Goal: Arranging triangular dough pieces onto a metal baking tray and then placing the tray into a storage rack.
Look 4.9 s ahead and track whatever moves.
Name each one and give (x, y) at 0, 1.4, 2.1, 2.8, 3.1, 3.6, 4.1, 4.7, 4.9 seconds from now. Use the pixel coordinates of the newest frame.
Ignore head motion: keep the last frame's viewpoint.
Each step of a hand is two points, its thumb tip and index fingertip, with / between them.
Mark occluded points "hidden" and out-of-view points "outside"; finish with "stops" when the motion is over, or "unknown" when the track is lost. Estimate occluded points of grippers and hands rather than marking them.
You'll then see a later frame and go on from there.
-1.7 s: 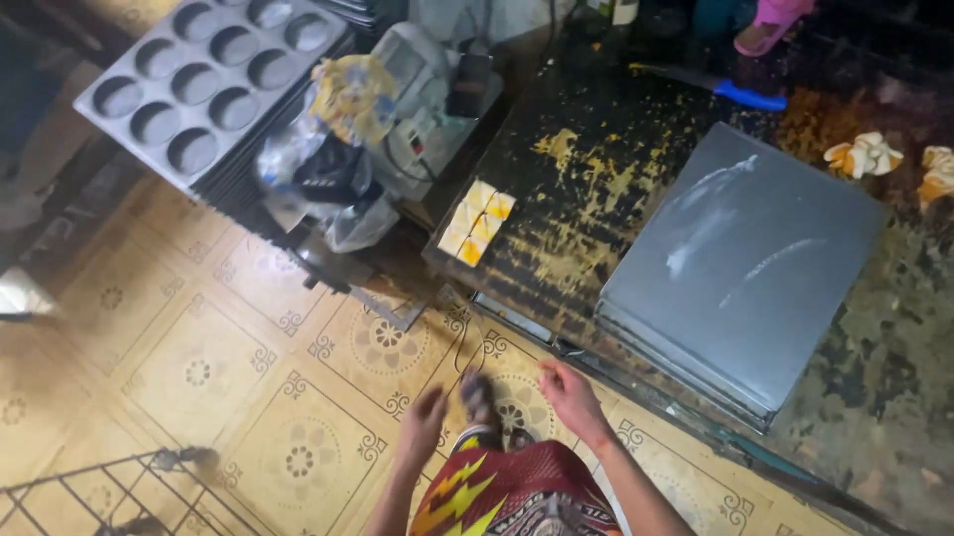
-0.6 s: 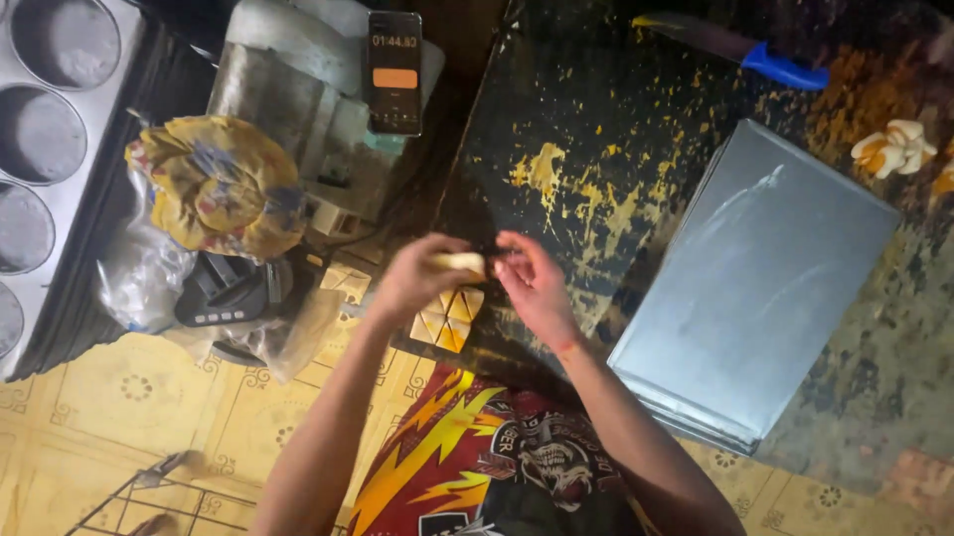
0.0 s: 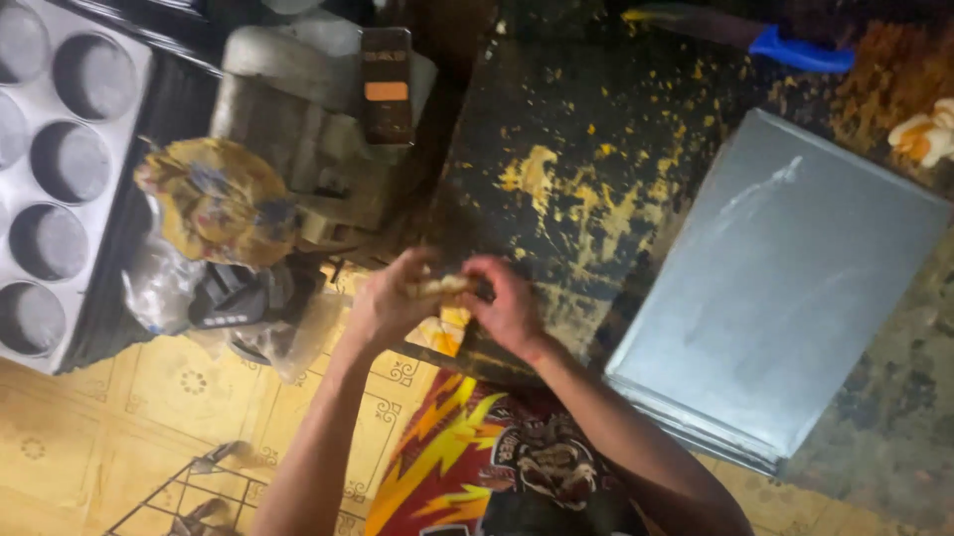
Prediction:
triangular dough piece: hidden (786, 203) (832, 180) stops
triangular dough piece: hidden hidden hidden (818, 220) (736, 138) (827, 180) (921, 222) stops
left hand: (449, 304)/(444, 260) (800, 209)/(803, 170) (823, 211)/(831, 183) (888, 224)/(862, 183) (731, 233)/(740, 198) (475, 314)/(466, 298) (425, 341)/(420, 308) (560, 335)/(545, 307) (702, 274)/(693, 241)
right hand: (455, 298)/(460, 269) (819, 200)/(835, 182) (897, 178)/(919, 165) (887, 224)/(920, 193) (804, 159)/(821, 134) (557, 325)/(553, 306) (462, 338)/(464, 319) (554, 327)/(554, 315) (733, 262)/(733, 253)

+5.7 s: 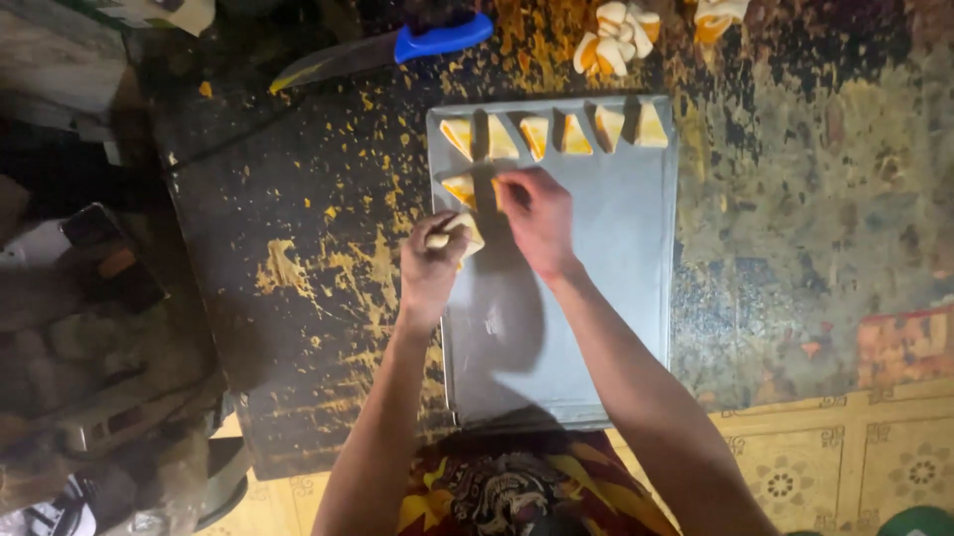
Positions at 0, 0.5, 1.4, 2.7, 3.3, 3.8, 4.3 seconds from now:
metal baking tray: (555, 265) (555, 265) (555, 265) (555, 265) (546, 287) (575, 188) outside
triangular dough piece: (458, 136) (458, 136) (458, 136) (458, 136) (459, 123) outside outside
triangular dough piece: (499, 140) (499, 140) (499, 140) (499, 140) (501, 129) outside outside
triangular dough piece: (535, 136) (535, 136) (535, 136) (535, 136) (538, 128) outside outside
triangular dough piece: (575, 137) (575, 137) (575, 137) (575, 137) (575, 134) outside outside
triangular dough piece: (608, 127) (608, 127) (608, 127) (608, 127) (607, 126) outside outside
triangular dough piece: (648, 127) (648, 127) (648, 127) (648, 127) (648, 129) outside outside
triangular dough piece: (459, 188) (459, 188) (459, 188) (459, 188) (461, 172) outside outside
triangular dough piece: (499, 191) (498, 188) (498, 188) (498, 188) (502, 176) outside outside
triangular dough piece: hidden (527, 176) (541, 180) (541, 180) (532, 180) outside outside
triangular dough piece: hidden hidden (575, 186) (575, 186) (572, 184) outside outside
triangular dough piece: hidden hidden (582, 228) (617, 180) (603, 187) outside outside
triangular dough piece: hidden hidden hidden (652, 185) (638, 193) outside outside
left hand: (466, 230)/(456, 211) (509, 230)/(489, 214) (578, 245)/(581, 207) (429, 315)/(435, 322) (442, 351)/(441, 344) unknown
right hand: (501, 186)/(501, 179) (530, 175)/(535, 163) (589, 236)/(593, 204) (688, 292)/(700, 271) (655, 357)/(643, 363) unknown

